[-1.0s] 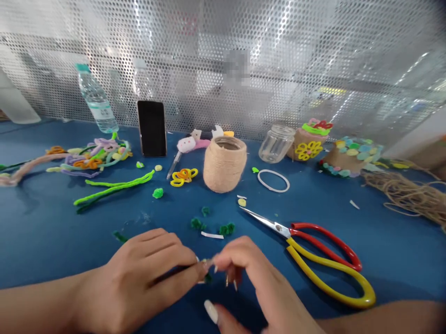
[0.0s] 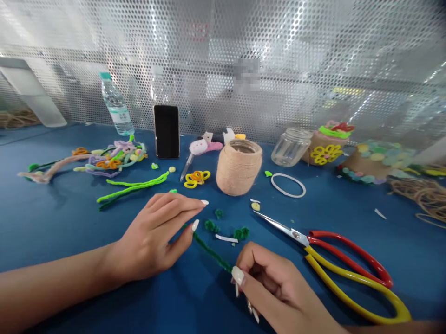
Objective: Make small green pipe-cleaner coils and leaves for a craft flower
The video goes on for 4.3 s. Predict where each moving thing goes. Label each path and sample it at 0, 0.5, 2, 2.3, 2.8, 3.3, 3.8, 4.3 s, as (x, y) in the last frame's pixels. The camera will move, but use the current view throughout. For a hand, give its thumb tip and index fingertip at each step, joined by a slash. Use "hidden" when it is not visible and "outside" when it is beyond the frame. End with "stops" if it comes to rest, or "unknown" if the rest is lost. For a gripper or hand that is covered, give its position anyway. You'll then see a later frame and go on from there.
light green pipe cleaners: (135, 187) (144, 183) (196, 280) (209, 288) (209, 288) (200, 287) (216, 288) (215, 289)
dark green pipe cleaner: (213, 254) (196, 242) (222, 277) (226, 277) (231, 278) (223, 281) (221, 282) (218, 283)
left hand: (189, 223)/(205, 213) (156, 177)/(154, 181) (200, 296)/(216, 283) (201, 292)/(214, 284) (198, 289)/(212, 282) (192, 285)/(220, 275) (205, 296)/(222, 278) (200, 283)/(208, 284)
right hand: (230, 266)/(245, 284) (229, 272)/(235, 287) (225, 289)/(218, 278) (227, 283)/(232, 287) (226, 288)/(227, 282) (231, 278)/(233, 272) (226, 277)/(225, 274) (228, 287)/(226, 288)

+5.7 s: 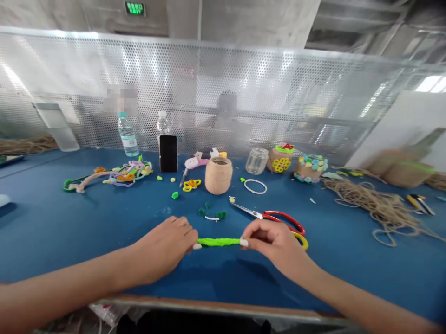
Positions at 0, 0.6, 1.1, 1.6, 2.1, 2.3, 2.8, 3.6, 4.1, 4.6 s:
light green pipe cleaners: (217, 242) (237, 186) (233, 196) (238, 173) (240, 180) (244, 180) (245, 179) (244, 180) (243, 188) (228, 173)
dark green pipe cleaner: (203, 245) (234, 200) (236, 203) (236, 177) (239, 186) (242, 186) (242, 184) (247, 182) (244, 192) (229, 177)
left hand: (188, 243)/(188, 253) (215, 206)/(213, 225) (226, 201)/(218, 223) (230, 185)/(226, 178) (238, 198)/(234, 190) (240, 195)/(237, 187) (245, 196)/(241, 191) (249, 206)/(244, 198) (246, 211)/(244, 204) (227, 192)/(226, 185)
right hand: (240, 243)/(245, 243) (249, 208)/(240, 197) (233, 211)/(224, 194) (231, 173)/(228, 182) (233, 171)/(227, 172) (238, 169)/(229, 173) (243, 182)/(237, 180) (248, 182)/(240, 183) (246, 183)/(247, 188) (252, 193)/(254, 193)

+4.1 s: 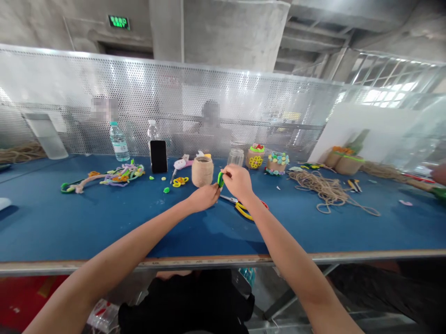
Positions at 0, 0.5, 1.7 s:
light green pipe cleaners: (220, 177) (209, 167) (182, 152)
dark green pipe cleaner: (222, 180) (210, 170) (183, 156)
red and yellow scissors: (241, 205) (241, 205) (209, 179)
left hand: (224, 195)/(223, 191) (209, 182)/(208, 177) (184, 165)/(180, 161)
right hand: (222, 173)/(222, 176) (226, 179)/(228, 180) (224, 168)/(196, 176)

